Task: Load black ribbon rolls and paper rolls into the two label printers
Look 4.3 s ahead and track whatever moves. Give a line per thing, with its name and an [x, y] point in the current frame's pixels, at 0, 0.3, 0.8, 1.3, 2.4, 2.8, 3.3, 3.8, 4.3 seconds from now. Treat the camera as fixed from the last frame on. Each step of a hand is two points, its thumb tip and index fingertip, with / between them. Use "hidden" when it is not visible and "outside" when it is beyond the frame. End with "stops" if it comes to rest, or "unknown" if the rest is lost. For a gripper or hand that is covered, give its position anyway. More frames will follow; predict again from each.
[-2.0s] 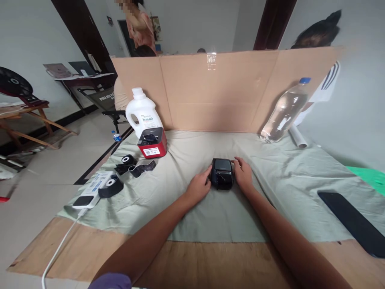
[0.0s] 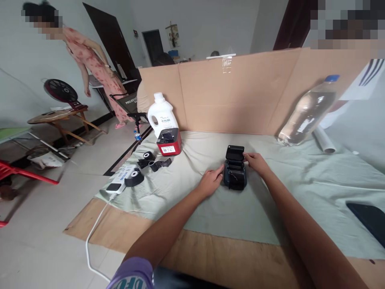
black roll with white core: hidden hidden [236, 156] [153, 166] [154, 176] stops
black roll with white core: [155, 165] [155, 165] [155, 165] hidden [170, 156] [230, 153] [234, 166] hidden hidden
right hand: [242, 154]/[242, 161] [240, 157]/[242, 159] [239, 160]/[238, 156] [155, 171]/[154, 169] [173, 156]/[176, 152] [234, 154]/[234, 154] [238, 166]/[237, 164] [242, 153]/[242, 149] [240, 166]/[240, 161]

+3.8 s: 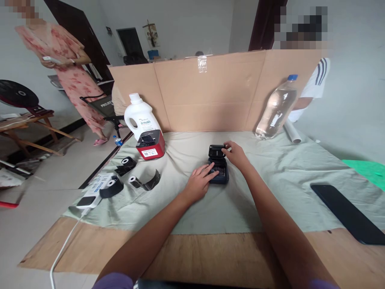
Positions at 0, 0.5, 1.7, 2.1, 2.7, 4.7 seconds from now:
small dark blue label printer: [218, 169] [218, 171] [255, 146] [268, 148] stops
red and black label printer: [150, 144] [150, 144] [150, 144] [150, 144] [149, 144] [209, 162]
left hand: [206, 181]/[218, 172] [206, 181]/[219, 174] [256, 161]/[254, 144] [270, 159]/[270, 146] [165, 139]/[163, 131] [194, 169]/[193, 159]
right hand: [223, 149]/[223, 145] [223, 162]/[222, 157] [267, 136]/[255, 141] [283, 141]/[272, 140] [225, 148]/[222, 143] [206, 178]/[220, 155]

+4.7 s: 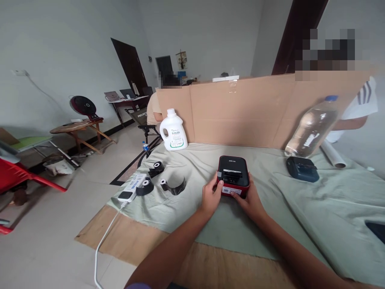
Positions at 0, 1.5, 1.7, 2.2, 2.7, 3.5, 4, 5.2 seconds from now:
black roll with white core: [164, 185] [164, 185] [164, 185] [164, 185] [164, 185] [164, 185] [164, 185] [224, 164]
black roll with white core: hidden hidden hidden hidden hidden [223, 156] [170, 167] [172, 169]
right hand: [232, 192]/[248, 171] [232, 191]/[247, 170] [232, 191]/[247, 170] [232, 191]/[248, 170] [244, 169]/[238, 167] [220, 160]/[220, 155] [172, 171]/[170, 169] [227, 164]/[229, 161]

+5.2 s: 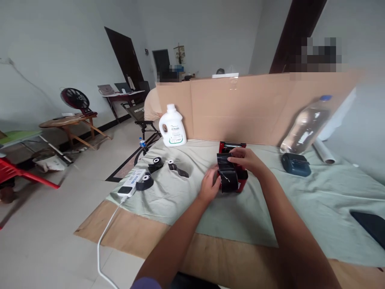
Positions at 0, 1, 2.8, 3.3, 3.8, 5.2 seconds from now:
red and black label printer: hidden [230, 172] [230, 173] [231, 172] [232, 172] [179, 149]
right hand: [227, 159]/[229, 156] [244, 151]/[246, 150] [242, 167]/[244, 156] unknown

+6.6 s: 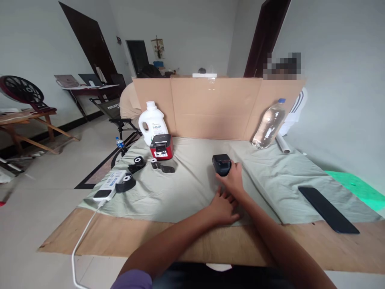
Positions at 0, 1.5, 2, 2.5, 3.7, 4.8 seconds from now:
small dark blue label printer: [221, 165] [216, 171] [216, 171] [216, 170] [213, 171] [216, 169]
left hand: [243, 217]/[243, 200] [209, 169]/[209, 169] [211, 167]/[210, 167] [210, 163]/[210, 161] [215, 166]/[215, 162] unknown
right hand: [218, 172]/[229, 160] [214, 180]/[226, 166] stops

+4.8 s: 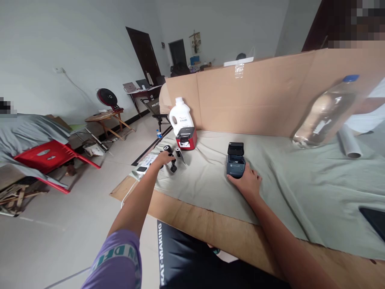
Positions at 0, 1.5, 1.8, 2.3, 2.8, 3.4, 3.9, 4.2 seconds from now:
black roll with white core: [179, 153] [239, 155] [238, 158] [238, 160] hidden hidden hidden hidden
right hand: [230, 174]/[244, 163] [230, 175]/[246, 162] [230, 175]/[246, 162] [230, 175]/[246, 162] [231, 175]/[246, 162] [233, 175]/[251, 162] [254, 172]/[254, 158] [245, 144]/[243, 144]

